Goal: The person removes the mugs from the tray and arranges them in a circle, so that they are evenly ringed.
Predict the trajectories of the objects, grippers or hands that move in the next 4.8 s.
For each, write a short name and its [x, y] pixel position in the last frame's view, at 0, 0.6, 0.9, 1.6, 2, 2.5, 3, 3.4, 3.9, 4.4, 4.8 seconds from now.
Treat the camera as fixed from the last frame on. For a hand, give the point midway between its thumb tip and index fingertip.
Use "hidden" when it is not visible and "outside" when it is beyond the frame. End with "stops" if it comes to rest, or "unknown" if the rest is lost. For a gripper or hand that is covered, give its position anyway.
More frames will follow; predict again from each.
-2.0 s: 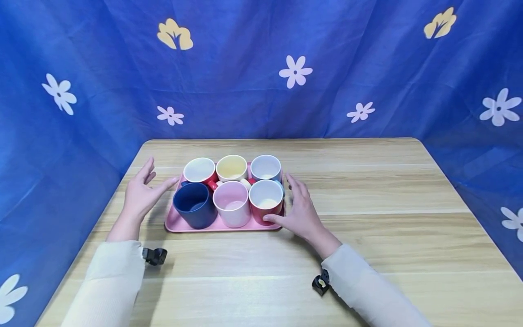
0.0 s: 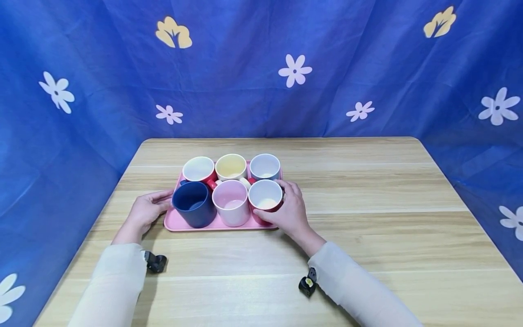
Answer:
red mug with white interior: [266, 201] [270, 198] [275, 190] [303, 167] [320, 165] [333, 162] [346, 160] [352, 158] [350, 155] stops
right hand: [251, 196] [256, 192] [262, 183] [291, 159] [309, 157] [322, 154] [336, 152] stops

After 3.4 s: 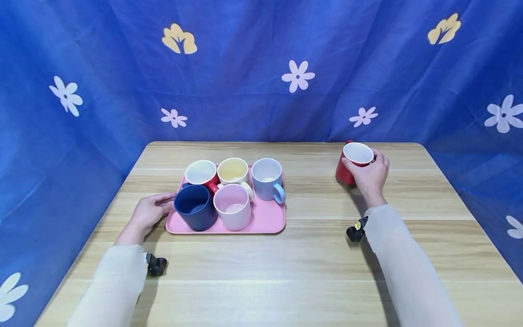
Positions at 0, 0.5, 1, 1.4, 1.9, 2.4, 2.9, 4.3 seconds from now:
right hand: [344, 154] [341, 152] [340, 154] [340, 154] [343, 155] [344, 158] [316, 166] [235, 199]

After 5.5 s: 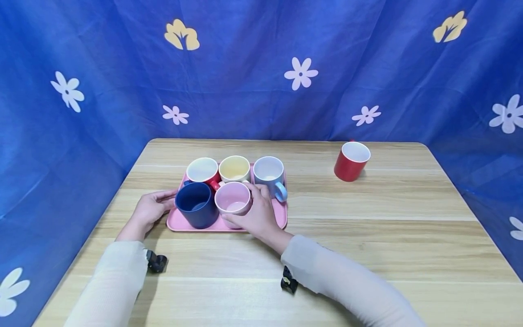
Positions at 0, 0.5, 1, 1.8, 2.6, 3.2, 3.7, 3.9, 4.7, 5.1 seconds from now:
pink mug: [234, 204] [234, 202] [236, 185] [283, 156] [331, 148] [364, 142] [390, 143] [395, 144] [393, 159] [390, 165]
right hand: [219, 199] [219, 196] [223, 178] [271, 147] [320, 139] [355, 131] [382, 132] [388, 133] [385, 149] [383, 155]

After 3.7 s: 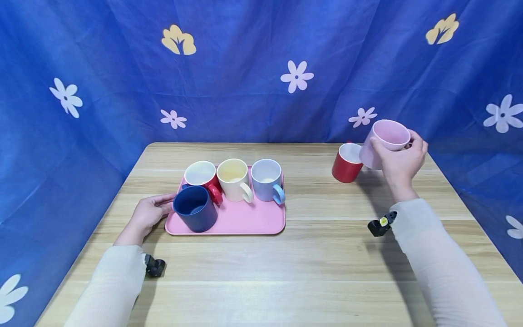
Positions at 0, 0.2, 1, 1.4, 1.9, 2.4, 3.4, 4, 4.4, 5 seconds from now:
pink mug: [386, 144] [391, 145] [390, 160] [387, 165] [383, 169] [380, 171] stops
right hand: [378, 133] [384, 134] [382, 150] [380, 156] [376, 161] [373, 162] [370, 163] [378, 155] [376, 143] [324, 138]

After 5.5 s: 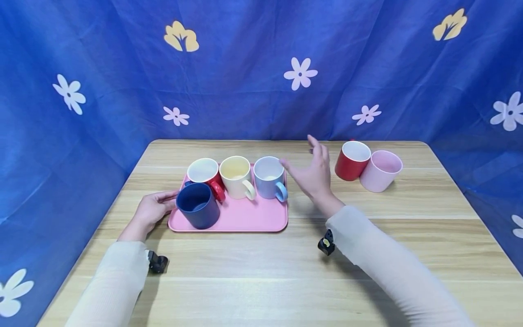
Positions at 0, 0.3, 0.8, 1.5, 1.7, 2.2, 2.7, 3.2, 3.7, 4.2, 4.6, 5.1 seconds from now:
navy blue mug: [198, 205] [198, 205] [198, 205] [198, 205] [198, 205] [198, 205] [196, 204] [196, 205] [198, 206] [192, 205] [198, 192] [232, 172]
right hand: [281, 147] [258, 157] [231, 172] [204, 189] [197, 194] [187, 201] [182, 200] [182, 202] [183, 203] [179, 202] [186, 188] [219, 166]

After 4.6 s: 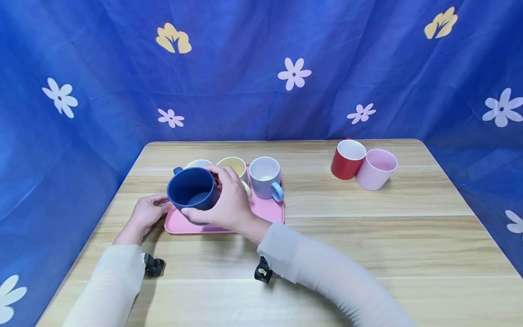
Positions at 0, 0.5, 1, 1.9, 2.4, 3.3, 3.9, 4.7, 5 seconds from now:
navy blue mug: [194, 193] [228, 173] [268, 156] [306, 159] [313, 165] [321, 166] stops
right hand: [180, 190] [214, 168] [255, 149] [294, 150] [301, 156] [309, 159] [312, 160] stops

